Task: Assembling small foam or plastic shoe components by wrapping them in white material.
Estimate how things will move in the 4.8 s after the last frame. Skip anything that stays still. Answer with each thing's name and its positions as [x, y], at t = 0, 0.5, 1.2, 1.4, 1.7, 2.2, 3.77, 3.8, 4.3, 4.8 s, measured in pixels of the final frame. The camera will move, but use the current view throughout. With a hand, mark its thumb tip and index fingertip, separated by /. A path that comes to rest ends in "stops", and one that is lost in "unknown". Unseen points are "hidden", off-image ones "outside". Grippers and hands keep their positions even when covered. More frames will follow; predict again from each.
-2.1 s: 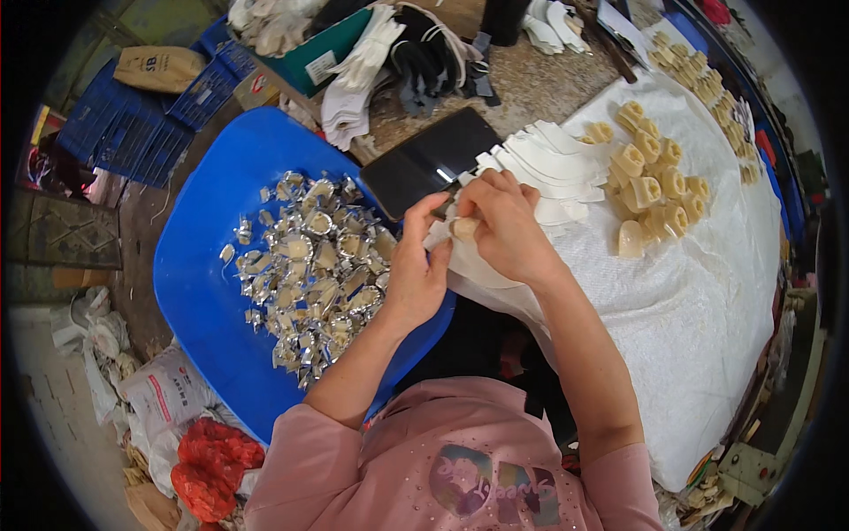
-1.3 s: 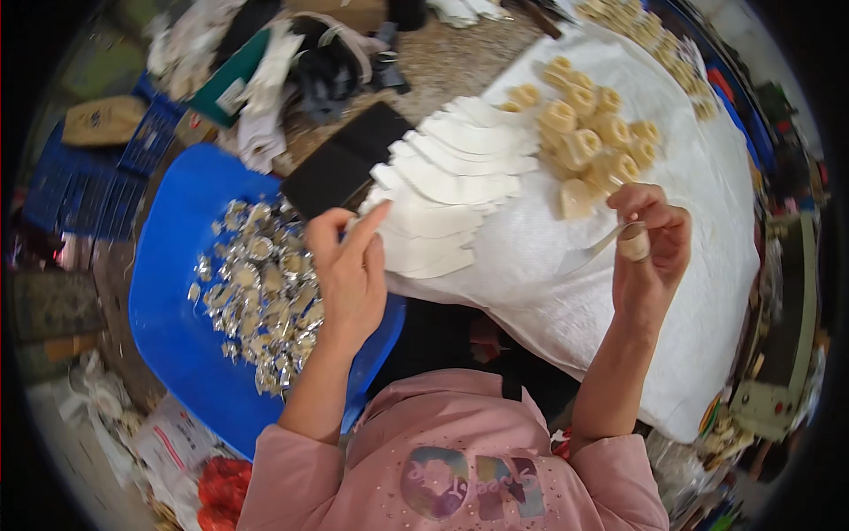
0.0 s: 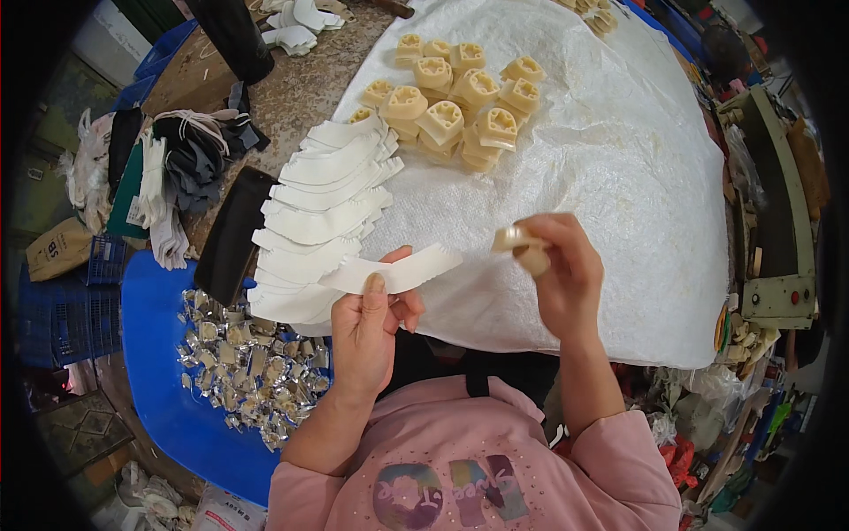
white and silver wrapping strip: [394, 273] [410, 292] [421, 294] [433, 298] [449, 299] [457, 313] [453, 310] [454, 312] [453, 340] [445, 303]
beige plastic heel block: [512, 240] [463, 317] [454, 301] [451, 301] [458, 298] [467, 313] [460, 307] [459, 309] [460, 334] [458, 305]
left hand: [372, 275]/[405, 253] [414, 301]/[448, 270] [400, 299]/[417, 283] [420, 302]/[429, 295] [439, 316]/[445, 297] [456, 314]/[451, 303] [444, 318]/[438, 318] [446, 320]/[436, 321] [456, 336]/[438, 343] [455, 314]/[447, 302]
right hand: [521, 262]/[519, 231] [468, 309]/[478, 300] [474, 313]/[467, 303] [476, 325]/[467, 323] [475, 320]/[464, 318] [482, 327]/[473, 319] [489, 310]/[465, 296] [494, 306]/[470, 293] [454, 322]/[441, 294] [463, 311]/[461, 293]

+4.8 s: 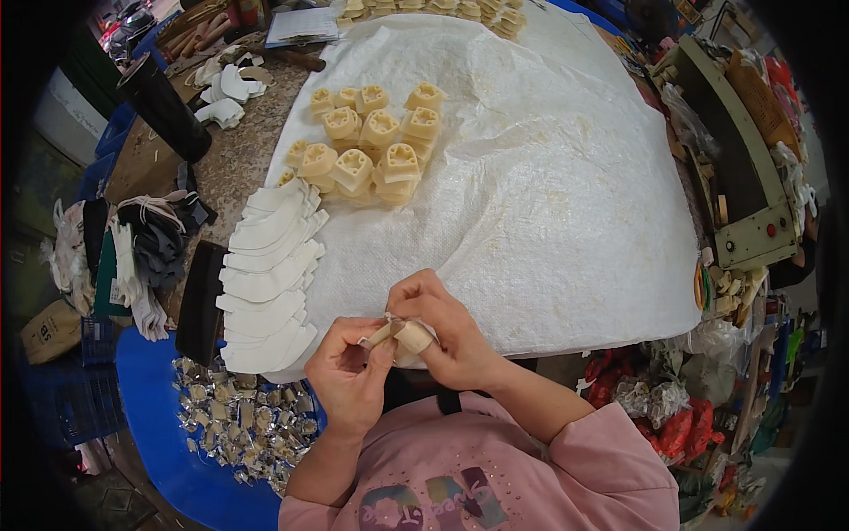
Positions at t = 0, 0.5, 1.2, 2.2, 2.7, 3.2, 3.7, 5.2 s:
white and silver wrapping strip: [379, 333] [387, 346] [382, 331] [381, 346] [374, 325] [370, 320] [370, 339] [392, 359]
left hand: [390, 341]/[382, 332] [393, 350]/[378, 342] [378, 350]/[376, 298] [368, 348]/[363, 302] [374, 357]/[351, 290] [291, 344]/[353, 277] [354, 361]/[359, 290] [382, 364]/[378, 320]
right hand: [398, 337]/[391, 322] [402, 359]/[398, 337] [390, 370]/[374, 327] [393, 358]/[367, 327] [398, 341]/[365, 309] [394, 335]/[380, 287] [391, 350]/[373, 314] [402, 313]/[398, 321]

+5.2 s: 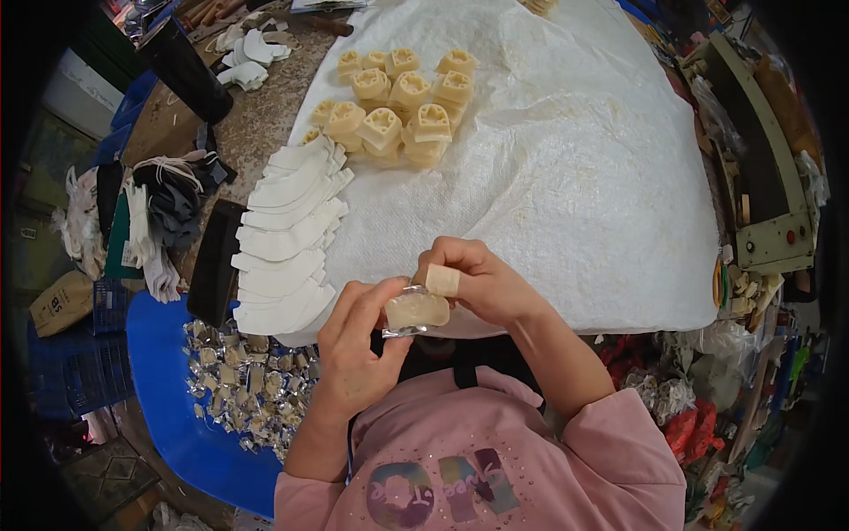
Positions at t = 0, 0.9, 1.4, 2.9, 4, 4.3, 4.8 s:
white and silver wrapping strip: [413, 325] [418, 307] [414, 297] [398, 332] [406, 343] [403, 329] [400, 324]
beige plastic heel block: [417, 311] [418, 303] [411, 297] [404, 331] [406, 342] [398, 330] [396, 328]
left hand: [401, 330]/[400, 283] [439, 308]/[401, 293] [430, 308]/[400, 290] [391, 334]/[384, 338] [393, 344]/[386, 349] [394, 329]/[376, 335] [400, 332]/[381, 338]
right hand: [425, 277]/[420, 285] [434, 271]/[412, 277] [435, 288]/[414, 263] [418, 330]/[401, 303] [421, 346]/[401, 325] [420, 327]/[402, 291] [416, 333]/[408, 326]

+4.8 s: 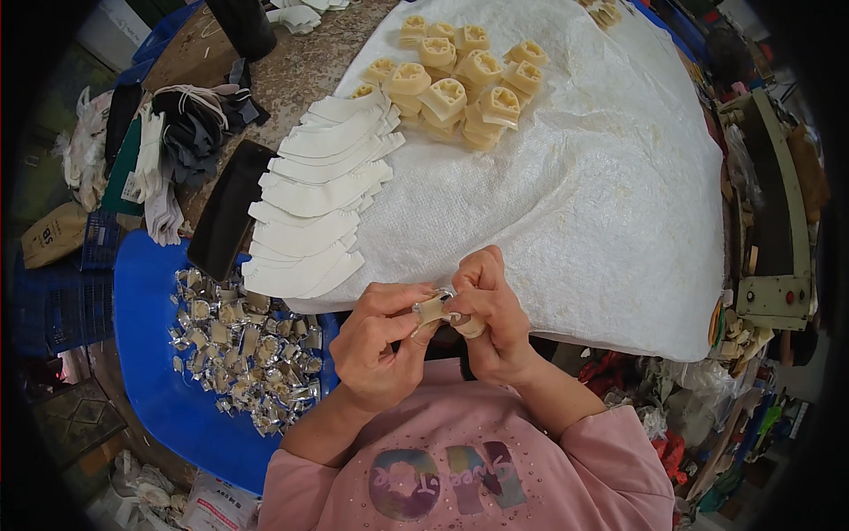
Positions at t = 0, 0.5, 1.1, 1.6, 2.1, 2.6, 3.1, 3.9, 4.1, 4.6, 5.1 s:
beige plastic heel block: [431, 309] [416, 298] [429, 306] hidden hidden hidden hidden hidden hidden hidden hidden
white and silver wrapping strip: hidden hidden hidden [308, 278] [308, 278] [283, 277] [418, 205] [371, 229] [386, 198] [396, 139] [387, 168]
beige plastic heel block: [500, 106] [500, 106] [500, 106] [500, 106] [500, 106] [500, 106] [500, 106] [500, 106] [490, 109] [458, 141] [478, 181]
stack of beige heel blocks: [483, 131] [483, 131] [483, 131] [483, 131] [483, 131] [483, 131] [483, 131] [483, 131] [477, 129] [457, 154] [466, 193]
left hand: [434, 314]/[416, 319] [403, 303]/[405, 304] [418, 312]/[416, 313] [263, 315]/[262, 304] [263, 292]/[250, 266] [261, 283]/[272, 270] [280, 282]/[277, 272] [360, 236]/[386, 202] [377, 202]/[398, 168] [387, 144]/[412, 122] [382, 174]/[413, 155]
right hand: [446, 318]/[445, 309] [451, 321]/[454, 289] [468, 297]/[451, 302] [433, 233]/[425, 214] [371, 231]/[361, 214] [302, 305]/[295, 291] [472, 171]/[468, 165] [503, 156]/[528, 105] [480, 160]/[504, 99] [471, 166]/[464, 123] [468, 235]/[497, 163]

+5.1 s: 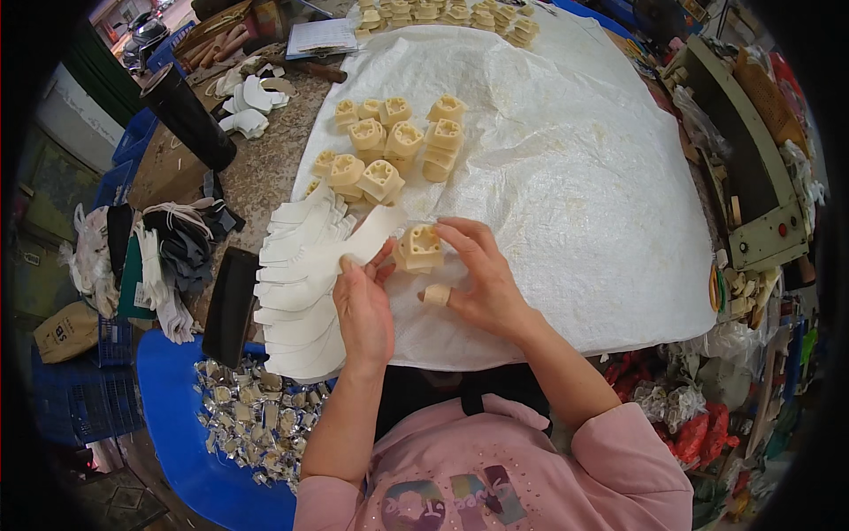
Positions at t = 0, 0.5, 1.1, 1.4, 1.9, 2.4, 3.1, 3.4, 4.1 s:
white and silver wrapping strip: [348, 251] [366, 276] [374, 321] [386, 334] [384, 345] [394, 345] [423, 355] [428, 350] [437, 341]
beige plastic heel block: [423, 244] [434, 223] [427, 344] [435, 354] [430, 354] [418, 340] [432, 351] [428, 366] [420, 361]
left hand: [343, 258]/[369, 233] [361, 280]/[367, 241] [377, 330]/[399, 301] [388, 349]/[414, 311] [395, 359]/[413, 322] [380, 352]/[387, 338] [421, 363]/[416, 345] [428, 361]/[422, 360] [424, 371]/[419, 368]
right hand: [432, 291]/[436, 224] [441, 247]/[437, 216] [439, 340]/[440, 324] [437, 345]/[446, 345] [436, 343]/[437, 340] [442, 354]/[430, 343] [442, 362]/[436, 354] [443, 375]/[434, 370] [462, 345]/[445, 326]

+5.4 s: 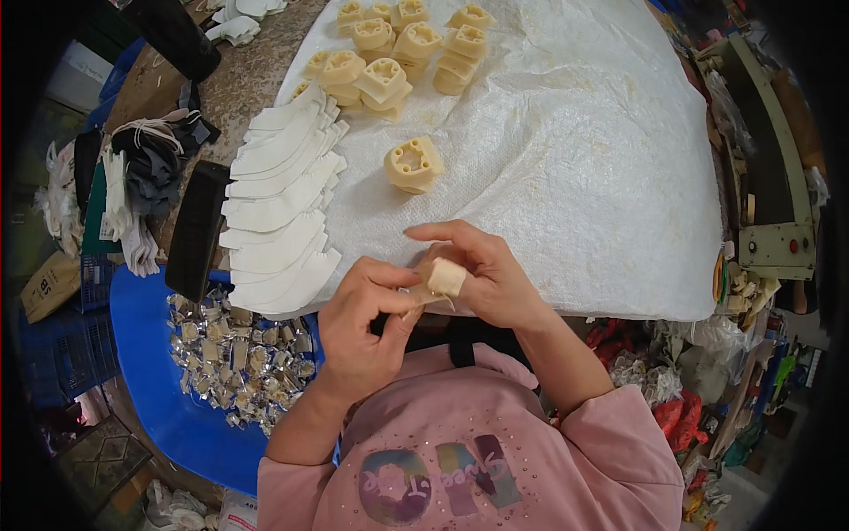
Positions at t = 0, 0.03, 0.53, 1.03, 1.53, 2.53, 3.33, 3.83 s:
white and silver wrapping strip: [427, 299] [424, 296] [412, 274] [418, 284] [403, 275] [404, 283] [414, 299] [413, 301]
beige plastic heel block: [426, 284] [424, 285] [419, 277] [421, 278] [411, 295] [407, 290] stops
left hand: [414, 305]/[412, 303] [413, 302]/[412, 300] [412, 286]/[409, 272] [424, 309]/[417, 302] [403, 294]/[412, 240] [405, 294]/[389, 227] [426, 299]/[401, 246] [423, 297]/[410, 252]
right hand: [424, 279]/[410, 240] [422, 272]/[410, 234] [427, 286]/[430, 264] [431, 302]/[413, 247] [415, 316]/[407, 273] [421, 298]/[392, 255] [431, 264]/[429, 255] [425, 264]/[424, 263]

